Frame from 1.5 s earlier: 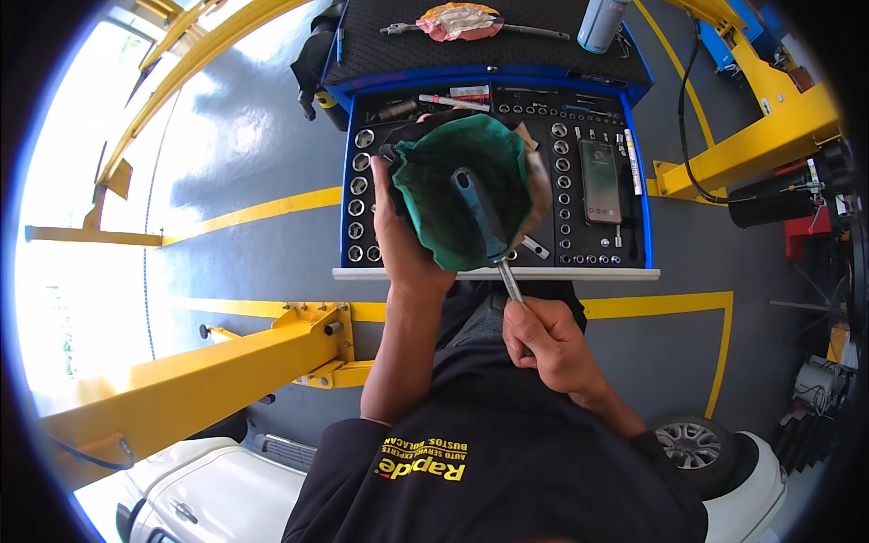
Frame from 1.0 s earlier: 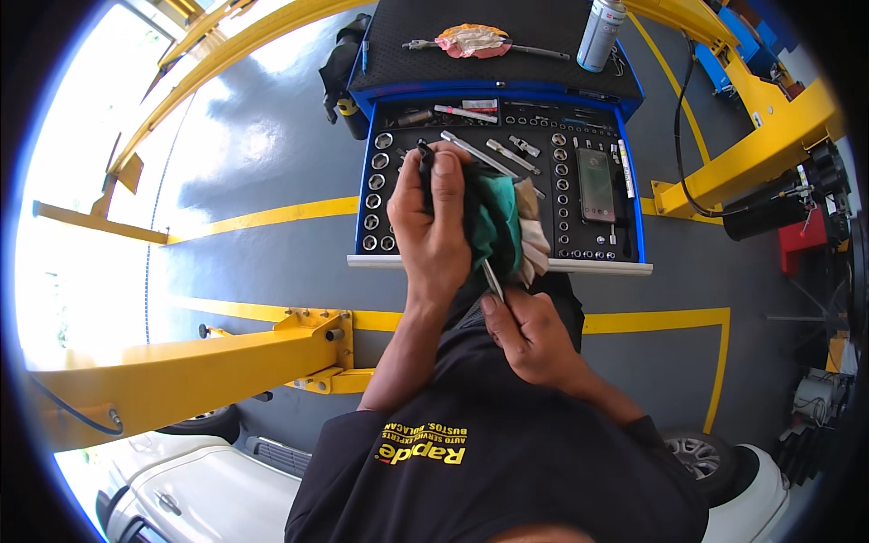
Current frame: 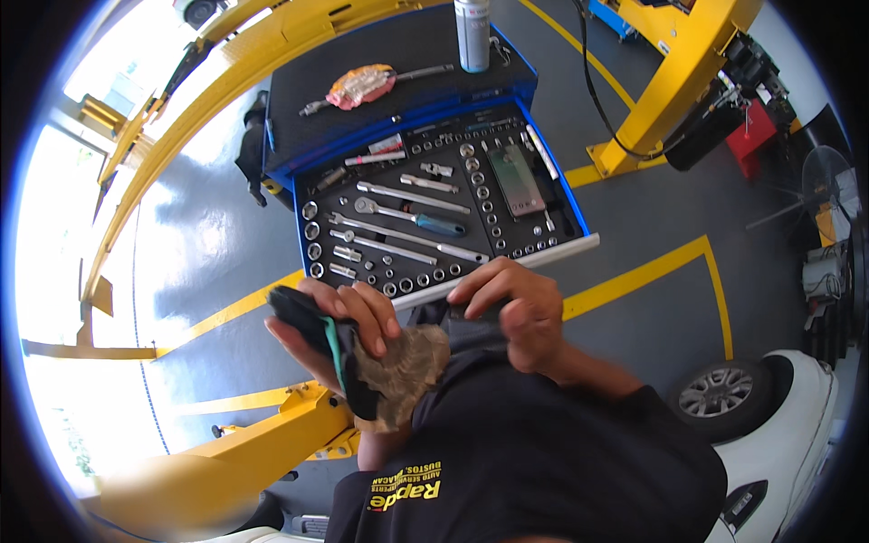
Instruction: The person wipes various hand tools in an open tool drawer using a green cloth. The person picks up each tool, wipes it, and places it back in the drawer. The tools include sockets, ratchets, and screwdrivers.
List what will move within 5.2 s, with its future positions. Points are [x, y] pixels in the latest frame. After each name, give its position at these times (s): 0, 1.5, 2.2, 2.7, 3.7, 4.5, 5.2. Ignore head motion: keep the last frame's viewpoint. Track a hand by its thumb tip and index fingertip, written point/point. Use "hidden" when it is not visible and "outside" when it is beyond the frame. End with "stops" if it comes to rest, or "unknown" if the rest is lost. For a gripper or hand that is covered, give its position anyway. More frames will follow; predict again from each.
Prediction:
green, black and beige cloth: [373, 361] [549, 220] [478, 213] [409, 257] [507, 198] [516, 205] [435, 243]
ratchet wrench with blue handle: [424, 312] [542, 290] [472, 294] [405, 282] [463, 270] [429, 275] [409, 310]
left hand: [262, 328]/[339, 309] [537, 342]/[538, 336] [480, 321]/[480, 329] [429, 315]/[442, 326] [487, 308]/[484, 324] [435, 299]/[446, 321] [414, 345]/[434, 351]
right hand: [478, 330]/[466, 301] [575, 200]/[562, 177] [477, 222]/[480, 174] [418, 280]/[412, 213] [491, 224]/[515, 176] [503, 254]/[503, 175] [415, 291]/[418, 203]

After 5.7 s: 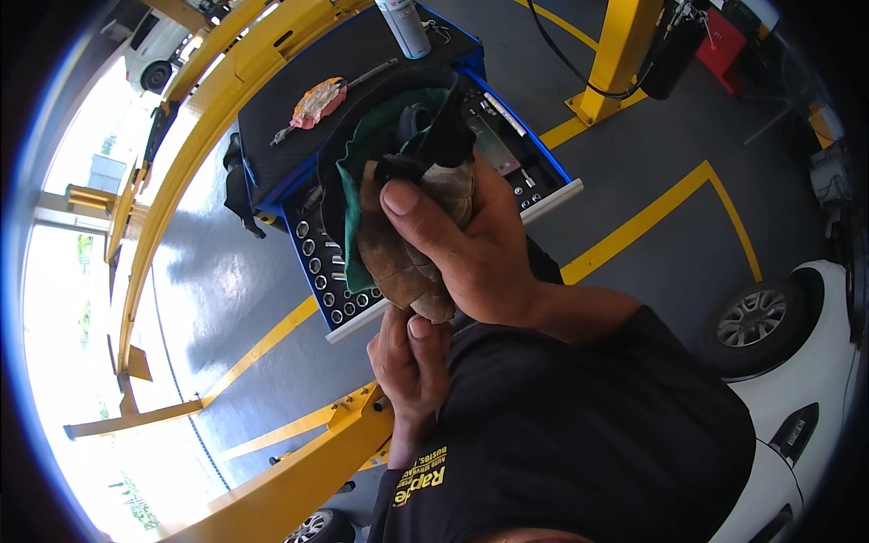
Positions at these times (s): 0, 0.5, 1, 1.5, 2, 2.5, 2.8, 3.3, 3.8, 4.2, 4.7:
green, black and beige cloth: [391, 197] [437, 197] [449, 152] [491, 152] [490, 190] [420, 198] [403, 231] [395, 234] [395, 246] [394, 245] [398, 255]
ratchet wrench with blue handle: [410, 278] [438, 272] [448, 251] [445, 243] [408, 246] [416, 250] [411, 258] [416, 259] [417, 265] stops
left hand: [408, 308]/[432, 310] [420, 298]/[445, 304] [430, 293]/[454, 303] [423, 288]/[456, 303] [417, 266]/[433, 274] [426, 268]/[441, 279] [418, 269]/[437, 288] [427, 270]/[452, 290] [420, 269]/[441, 287] [416, 270]/[432, 289] [420, 271]/[439, 290]
right hand: [389, 193]/[380, 154] [447, 173]/[431, 165] [476, 189]/[448, 151] [541, 119]/[504, 113] [492, 171]/[488, 169] [438, 199]/[433, 185] [424, 234]/[414, 223] [414, 227]/[398, 224] [414, 240]/[397, 238] [409, 238]/[395, 235] [413, 248]/[400, 243]

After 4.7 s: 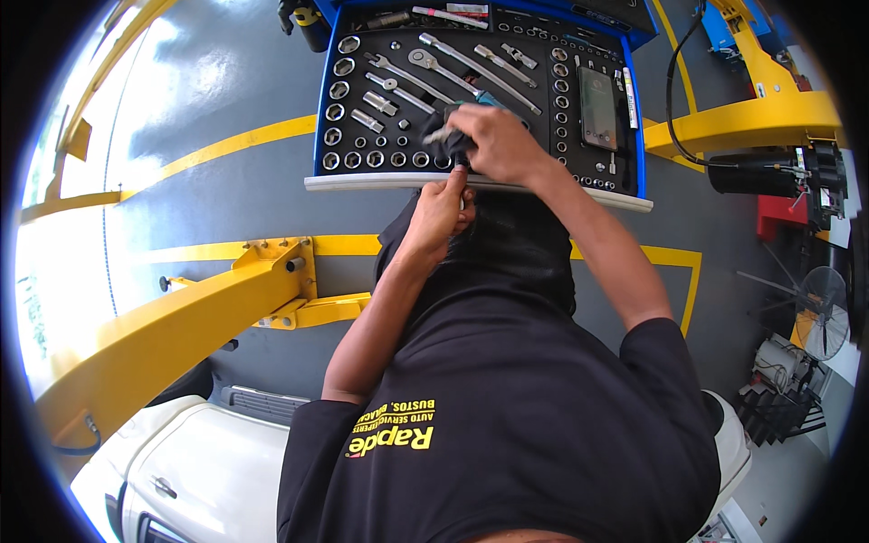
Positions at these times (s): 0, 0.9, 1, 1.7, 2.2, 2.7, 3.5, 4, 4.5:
green, black and beige cloth: [444, 133] [448, 126] [451, 127] [471, 119] [455, 123] [458, 133] [447, 107] [441, 122] [439, 131]
left hand: [460, 165]/[467, 198] [470, 175]/[473, 207] [474, 178]/[476, 210] [465, 175]/[462, 178] [463, 177]/[452, 158] [460, 171]/[468, 175] [454, 157]/[476, 173] stops
right hand: [465, 138]/[455, 124] [459, 135]/[464, 120] [462, 140]/[467, 124] [474, 136]/[484, 116] [460, 147]/[462, 121] [472, 151]/[461, 131] [455, 112]/[455, 102] [457, 131]/[447, 115] [452, 135]/[446, 119]

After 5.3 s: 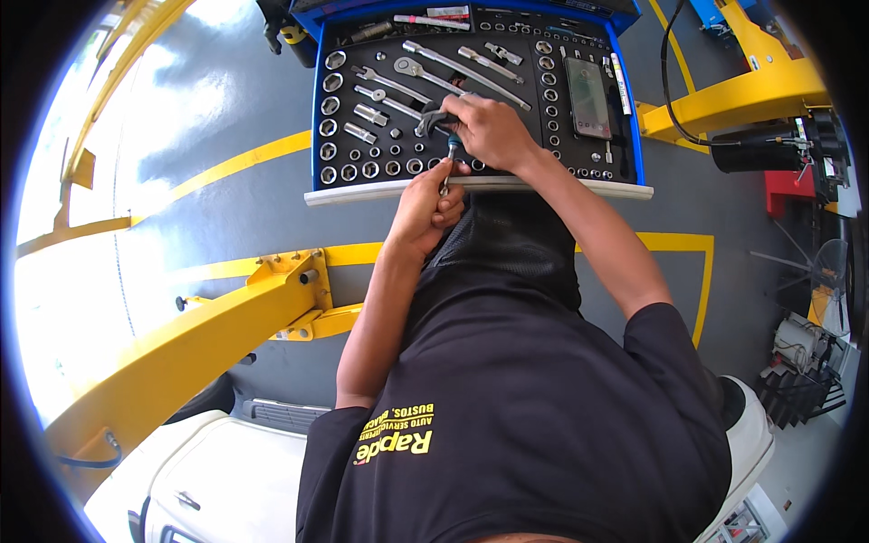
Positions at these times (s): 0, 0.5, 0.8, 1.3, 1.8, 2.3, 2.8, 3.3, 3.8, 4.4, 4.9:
green, black and beige cloth: [434, 121] [441, 140] [442, 116] [441, 136] [443, 143] [457, 108] [455, 99] [454, 105] [446, 113] [442, 130] [444, 109]
left hand: [445, 160]/[466, 172] [456, 162]/[474, 175] [456, 161]/[474, 176] [456, 160]/[476, 175] [456, 161]/[477, 176] [461, 161]/[479, 174] [459, 161]/[477, 174] [457, 161]/[476, 175] [447, 160]/[467, 172] [448, 157]/[456, 172] [440, 151]/[436, 171]
right hand: [451, 123]/[450, 111] [456, 136]/[457, 125] [452, 118]/[457, 106] [455, 139]/[458, 126] [461, 140]/[461, 125] [470, 117]/[469, 101] [465, 107]/[463, 91] [455, 103]/[465, 93] [456, 117]/[457, 103] [451, 130]/[456, 117] [447, 104]/[457, 94]

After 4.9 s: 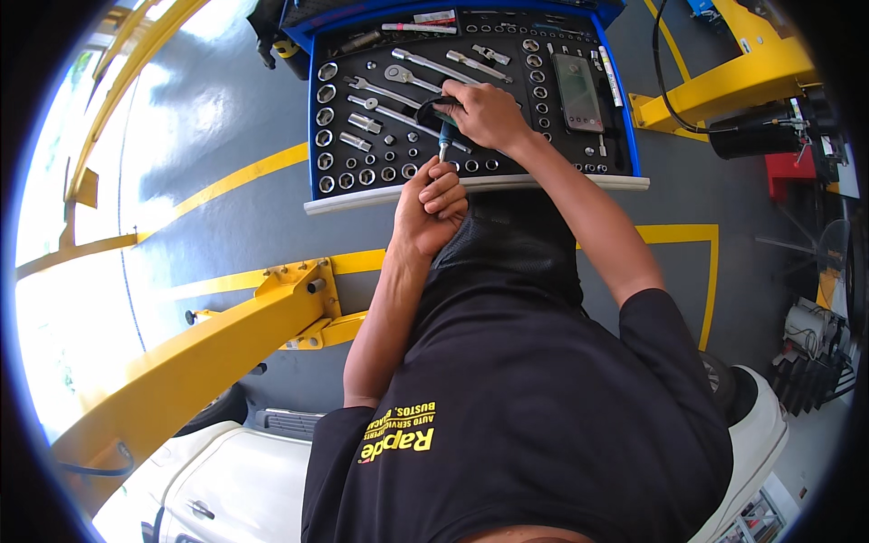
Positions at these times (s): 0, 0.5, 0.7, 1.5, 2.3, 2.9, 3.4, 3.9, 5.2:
green, black and beige cloth: [436, 113] [433, 102] [430, 119] [436, 119] [438, 126] [447, 110] [437, 126] [439, 158] [494, 208]
ratchet wrench with blue handle: [443, 151] [446, 151] [440, 157] [456, 164] [457, 163] [460, 157] [457, 164] [437, 188] [511, 190]
left hand: [434, 155]/[430, 174] [448, 166]/[459, 178] [432, 170]/[441, 174] [450, 171]/[448, 189] [447, 173]/[436, 191] [455, 174]/[463, 195] [445, 172]/[450, 195] [408, 165]/[455, 190] [525, 222]/[484, 105]
right hand: [439, 108]/[448, 97] [435, 99]/[445, 90] [434, 120]/[443, 109] [446, 122]/[449, 110] [447, 131]/[455, 119] [447, 114]/[457, 104] [443, 133]/[451, 119] [439, 188]/[438, 167] [538, 196]/[544, 83]

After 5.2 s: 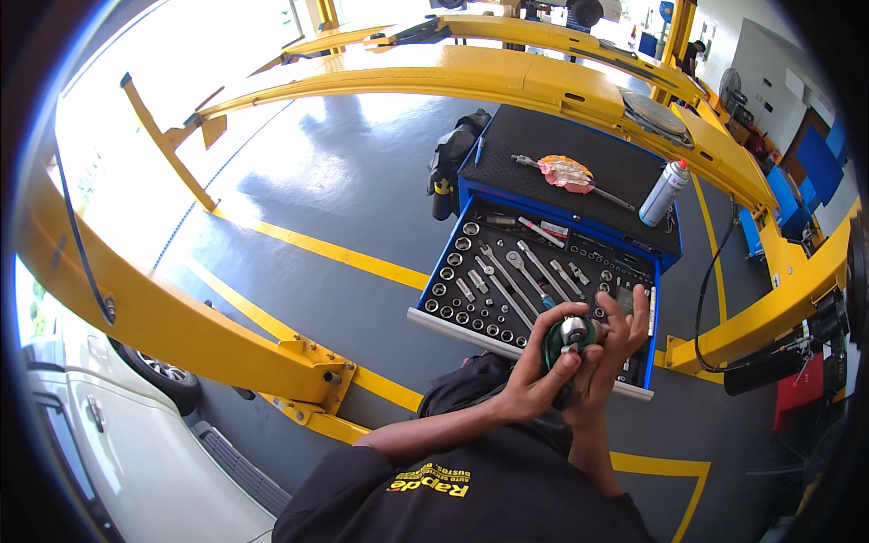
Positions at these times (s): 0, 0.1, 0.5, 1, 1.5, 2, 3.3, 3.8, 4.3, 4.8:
green, black and beige cloth: [561, 353] [540, 327] [504, 300] [494, 290] [565, 306] [511, 271] [465, 279] [488, 275] [535, 281] [476, 240]
ratchet wrench with blue handle: [573, 346] [547, 330] [513, 334] [502, 324] [543, 308] [518, 323] [497, 337] [497, 338] [532, 336] [570, 323]
left hand: [576, 361]/[576, 301] [556, 330]/[552, 284] [447, 257]/[523, 265] [406, 247]/[450, 211] [542, 294]/[554, 253] [506, 266]/[482, 217] [425, 244]/[468, 231] [444, 256]/[482, 244] [516, 279]/[523, 267] [418, 257]/[456, 239]
right hand: [587, 349]/[608, 299] [573, 363]/[601, 303] [516, 363]/[518, 358] [513, 366]/[512, 358] [536, 363]/[536, 353] [506, 376]/[516, 364] [508, 387]/[506, 385] [495, 384]/[500, 376] [519, 370]/[515, 372] [568, 381]/[542, 377]

